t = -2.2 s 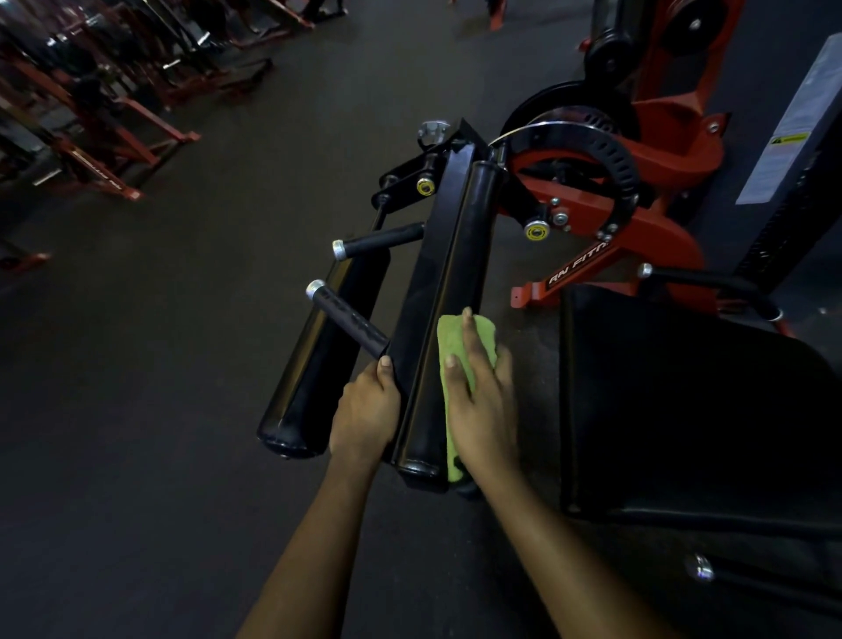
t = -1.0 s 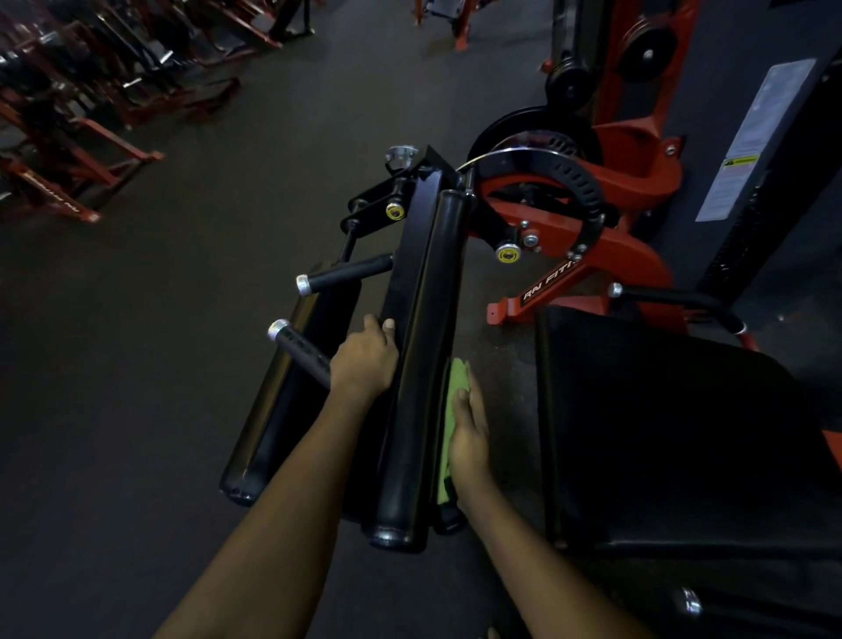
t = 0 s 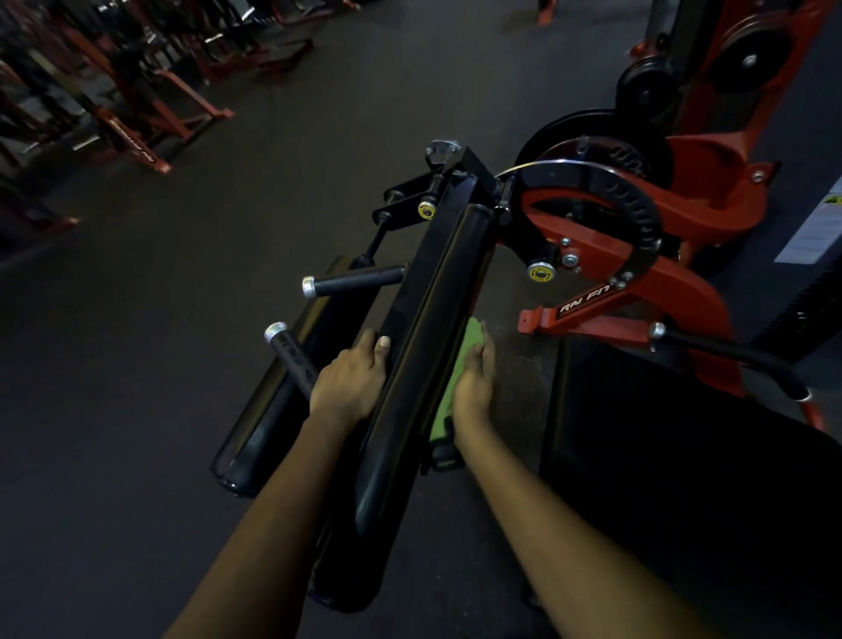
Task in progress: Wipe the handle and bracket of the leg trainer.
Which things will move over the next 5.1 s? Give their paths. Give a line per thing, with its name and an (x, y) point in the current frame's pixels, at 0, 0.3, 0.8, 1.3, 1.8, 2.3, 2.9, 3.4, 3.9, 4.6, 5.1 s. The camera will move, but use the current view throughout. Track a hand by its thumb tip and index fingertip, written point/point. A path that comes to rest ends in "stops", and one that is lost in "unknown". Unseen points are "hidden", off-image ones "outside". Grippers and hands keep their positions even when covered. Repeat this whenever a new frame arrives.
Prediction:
green cleaning cloth: (455, 382) (454, 364) (462, 318) (480, 270) (488, 234) (485, 284) (456, 381) (457, 327) (485, 242) (463, 358) (449, 468)
right hand: (474, 345)/(479, 326) (478, 333)/(491, 305) (480, 291)/(492, 264) (499, 244)/(505, 224) (497, 221)/(504, 199) (502, 251)/(508, 236) (473, 350)/(474, 339) (472, 302)/(485, 272) (492, 235)/(504, 213) (483, 320)/(478, 316) (459, 409)/(456, 401)

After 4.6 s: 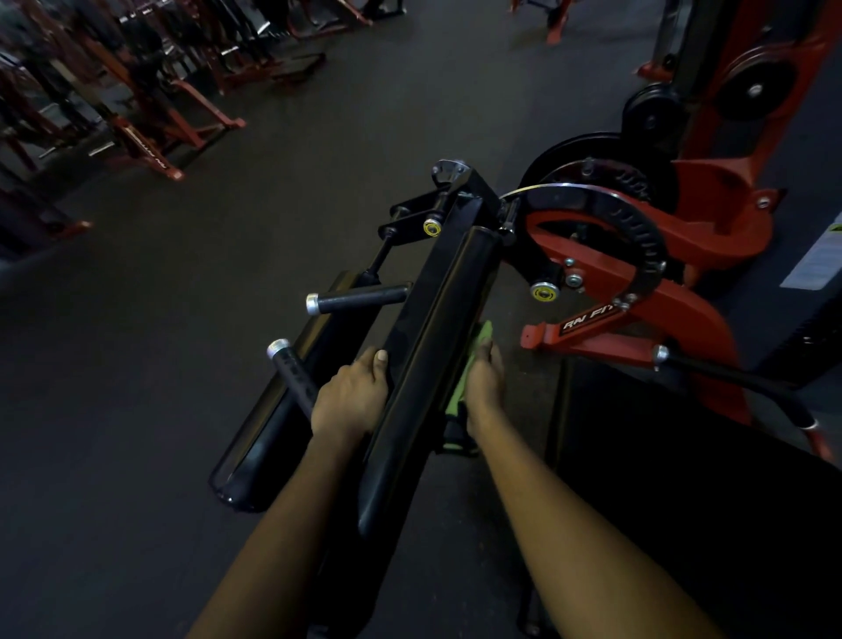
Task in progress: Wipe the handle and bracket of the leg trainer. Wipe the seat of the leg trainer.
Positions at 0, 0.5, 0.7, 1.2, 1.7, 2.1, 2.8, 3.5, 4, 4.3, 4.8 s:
green cleaning cloth: (464, 379) (448, 493) (468, 532) outside outside outside (629, 601) (658, 591) (615, 632) (610, 612) (570, 597)
left hand: (384, 349)/(384, 366) (382, 365)/(377, 367) (370, 407)/(372, 404) outside outside outside (539, 635)/outside (543, 637)/outside outside/(541, 637) outside/(537, 638) outside/(521, 637)
right hand: (485, 342)/(480, 337) (459, 433)/(456, 423) (480, 465)/(473, 449) outside outside outside (603, 568)/(605, 553) (653, 592)/(655, 557) outside/(562, 599) (603, 629)/(575, 584) (547, 611)/(521, 590)

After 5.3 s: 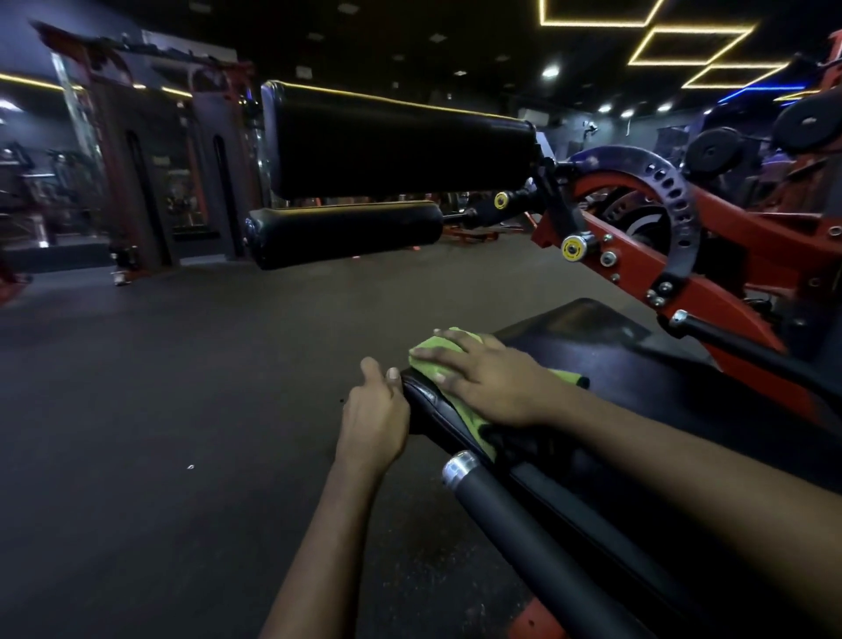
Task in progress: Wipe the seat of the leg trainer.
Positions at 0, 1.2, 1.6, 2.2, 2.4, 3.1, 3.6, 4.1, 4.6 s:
green cleaning cloth: (458, 395) (460, 384) (483, 370) (499, 358) (553, 329) (480, 342) (559, 330) (590, 320) (557, 299)
left hand: (393, 365)/(385, 382) (375, 350)/(377, 361) (407, 329)/(393, 352) (401, 338)/(394, 351) (402, 339)/(395, 353) (404, 343)/(394, 352) (404, 346)/(393, 353) (434, 322)/(413, 350) (429, 320)/(414, 350)
right hand: (432, 374)/(413, 349) (440, 365)/(417, 347) (471, 366)/(446, 342) (493, 354)/(471, 334) (467, 325)/(467, 326) (479, 344)/(462, 333) (475, 332)/(464, 327) (509, 319)/(498, 315) (495, 305)/(501, 303)

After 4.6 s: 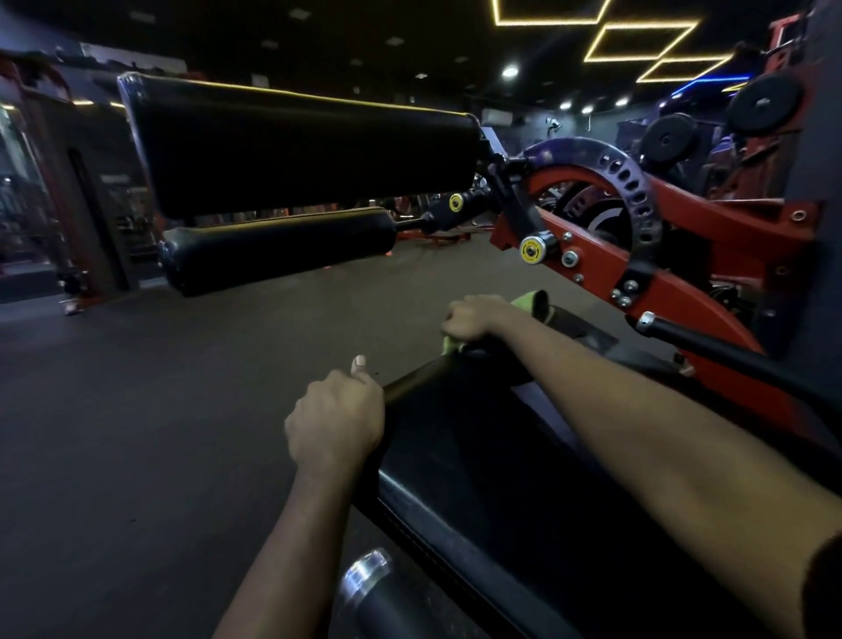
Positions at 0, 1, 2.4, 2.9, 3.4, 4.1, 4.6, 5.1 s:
green cleaning cloth: (513, 311) (546, 329) (570, 320) (603, 360) (562, 371) (531, 373) (595, 357) (571, 398)
right hand: (444, 323)/(453, 318) (529, 315)/(520, 309) (566, 314)/(556, 303) (600, 356)/(578, 333) (555, 371)/(525, 345) (526, 379)/(488, 346) (584, 345)/(566, 330) (572, 402)/(535, 366)

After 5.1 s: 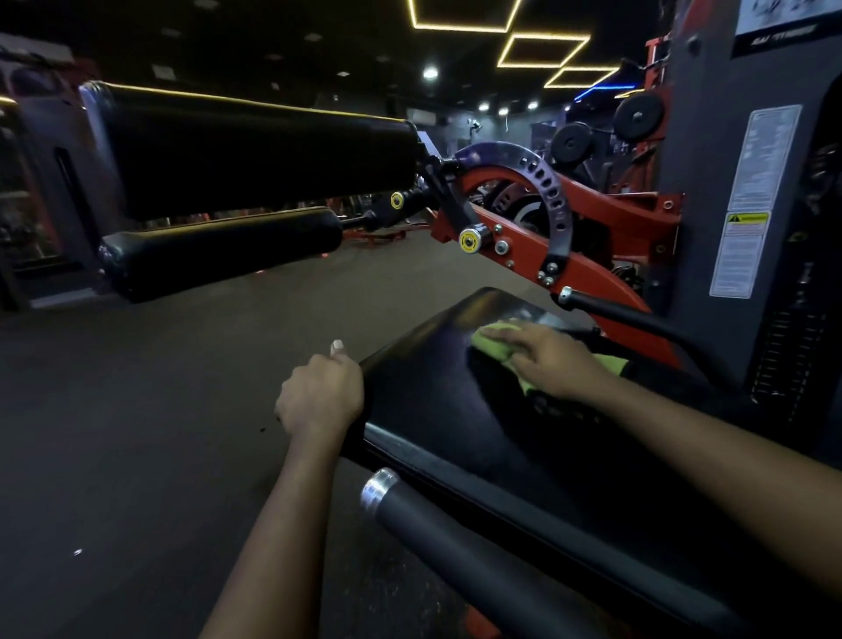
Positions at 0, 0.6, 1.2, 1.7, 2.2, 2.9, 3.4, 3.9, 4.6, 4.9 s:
green cleaning cloth: (513, 353) (472, 355) (517, 353) (540, 478) (486, 460) (552, 482) (568, 326) (519, 319) (552, 349) (620, 362)
left hand: (332, 340)/(320, 368) (325, 335)/(319, 367) (330, 356)/(330, 369) (330, 354)/(331, 370) (333, 359)/(328, 372) (377, 346)/(364, 356) (408, 333)/(397, 358) (408, 334)/(398, 358) (401, 332)/(396, 351) (400, 327)/(395, 348)
right hand: (514, 356)/(483, 332) (462, 353)/(430, 335) (512, 342)/(487, 327) (550, 503)/(478, 476) (495, 483)/(423, 464) (545, 511)/(484, 474) (548, 321)/(544, 311) (502, 317)/(492, 306) (541, 350)/(524, 333) (586, 339)/(583, 330)

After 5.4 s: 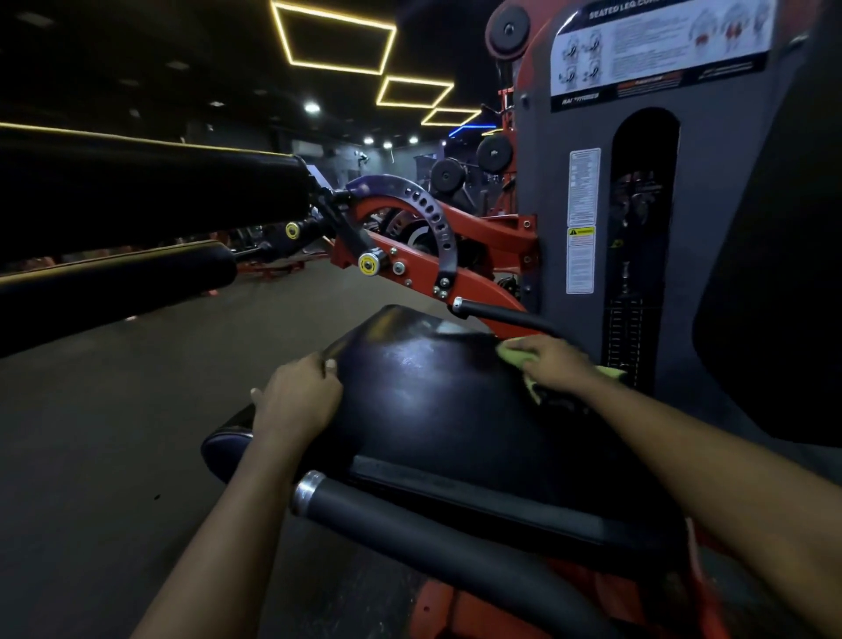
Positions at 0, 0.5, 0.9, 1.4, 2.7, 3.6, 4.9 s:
green cleaning cloth: (529, 365) (441, 361) (536, 349) (582, 394) (529, 450) (590, 502) (599, 387)
left hand: (325, 358)/(329, 374) (370, 373)/(368, 380) (411, 384)/(413, 389) (415, 399)/(417, 410) (412, 414)/(413, 402) (411, 408)/(417, 401) (612, 300)/(571, 298)
right hand: (504, 354)/(501, 347) (425, 357)/(405, 347) (518, 341)/(514, 333) (511, 375)/(500, 361) (501, 458)/(463, 424) (606, 538)/(559, 484) (613, 349)/(590, 331)

